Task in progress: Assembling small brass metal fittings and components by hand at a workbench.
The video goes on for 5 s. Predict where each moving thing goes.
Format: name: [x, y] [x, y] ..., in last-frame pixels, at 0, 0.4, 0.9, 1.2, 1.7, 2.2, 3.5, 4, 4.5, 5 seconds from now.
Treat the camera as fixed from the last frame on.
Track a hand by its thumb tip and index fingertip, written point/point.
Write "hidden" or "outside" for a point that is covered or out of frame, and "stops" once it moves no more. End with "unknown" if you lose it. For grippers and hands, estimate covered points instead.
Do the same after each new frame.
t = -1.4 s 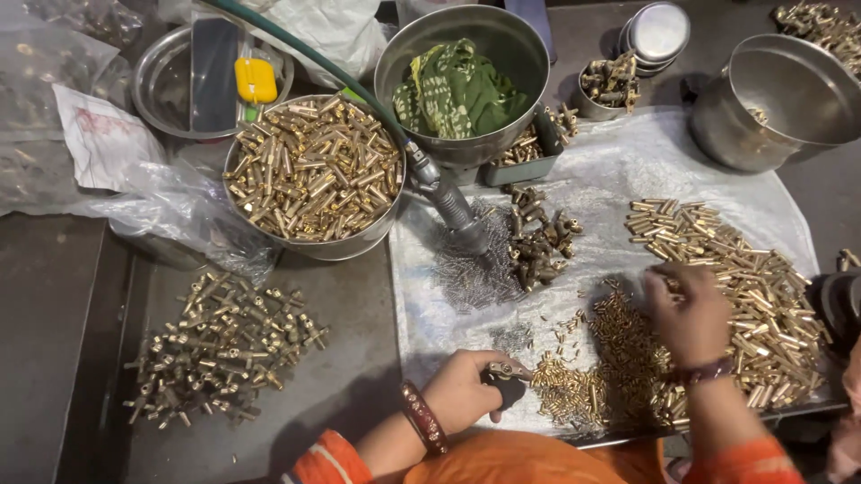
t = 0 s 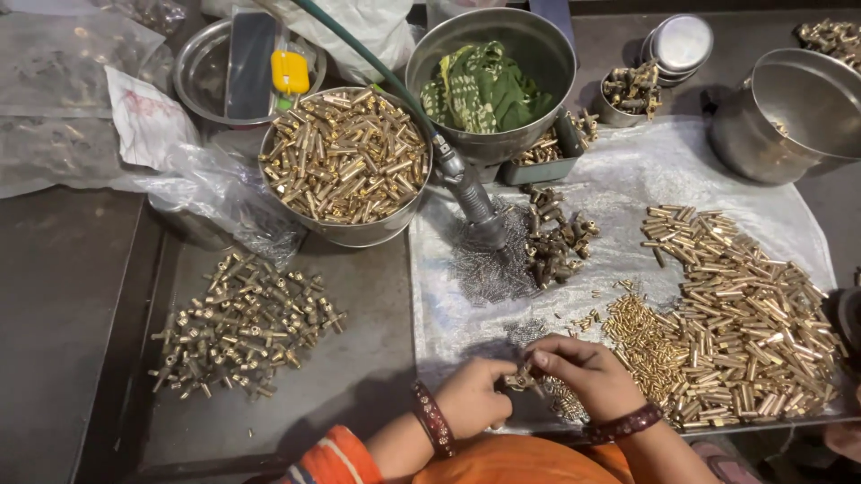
handful of brass fittings: [519, 378] [495, 402] [491, 369] [490, 369] [486, 371] [477, 381] [480, 331] [473, 357] [463, 353] [462, 354]
left hand: [509, 401]/[529, 390] [523, 371]/[519, 393] [501, 330]/[507, 369] [506, 329]/[506, 372] [491, 326]/[497, 361] [494, 332]/[502, 359] [500, 340]/[501, 328] [484, 363]/[492, 357] [483, 355]/[489, 355] [477, 363]/[483, 357]
right hand: [542, 357]/[529, 352] [535, 374]/[524, 359] [601, 300]/[604, 290] [596, 308]/[603, 299] [507, 366]/[506, 352] [500, 370]/[503, 357] [582, 288]/[587, 278] [588, 282]/[601, 280] [597, 282]/[603, 273] [488, 348]/[483, 336]

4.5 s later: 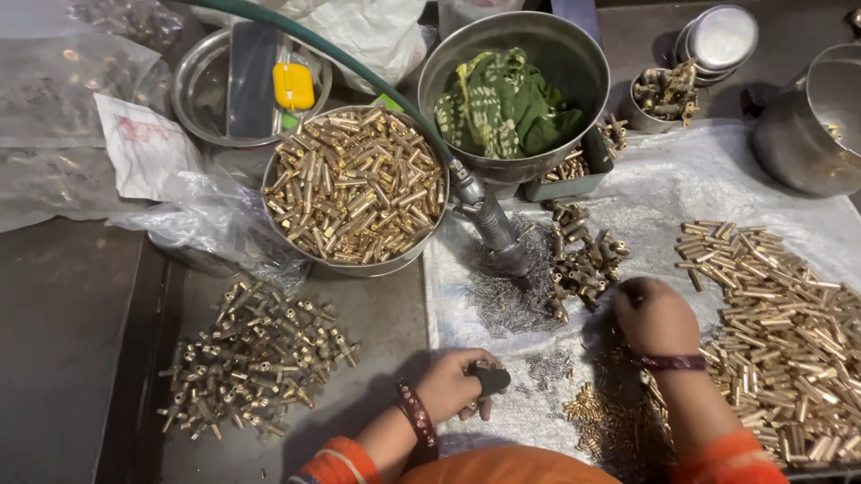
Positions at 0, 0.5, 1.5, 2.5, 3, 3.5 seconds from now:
handful of brass fittings: [476, 376] [475, 376] [478, 382] [483, 422] [474, 390] [485, 406]
left hand: [497, 378]/[503, 378] [491, 386]/[497, 378] [486, 387]/[504, 382] [511, 386]/[516, 399] [475, 356]/[489, 377] [484, 360]/[502, 382]
right hand: [616, 297]/[622, 287] [503, 378]/[498, 365] [682, 284]/[694, 279] [531, 390]/[525, 368] [615, 334]/[611, 317] [522, 397]/[517, 380]

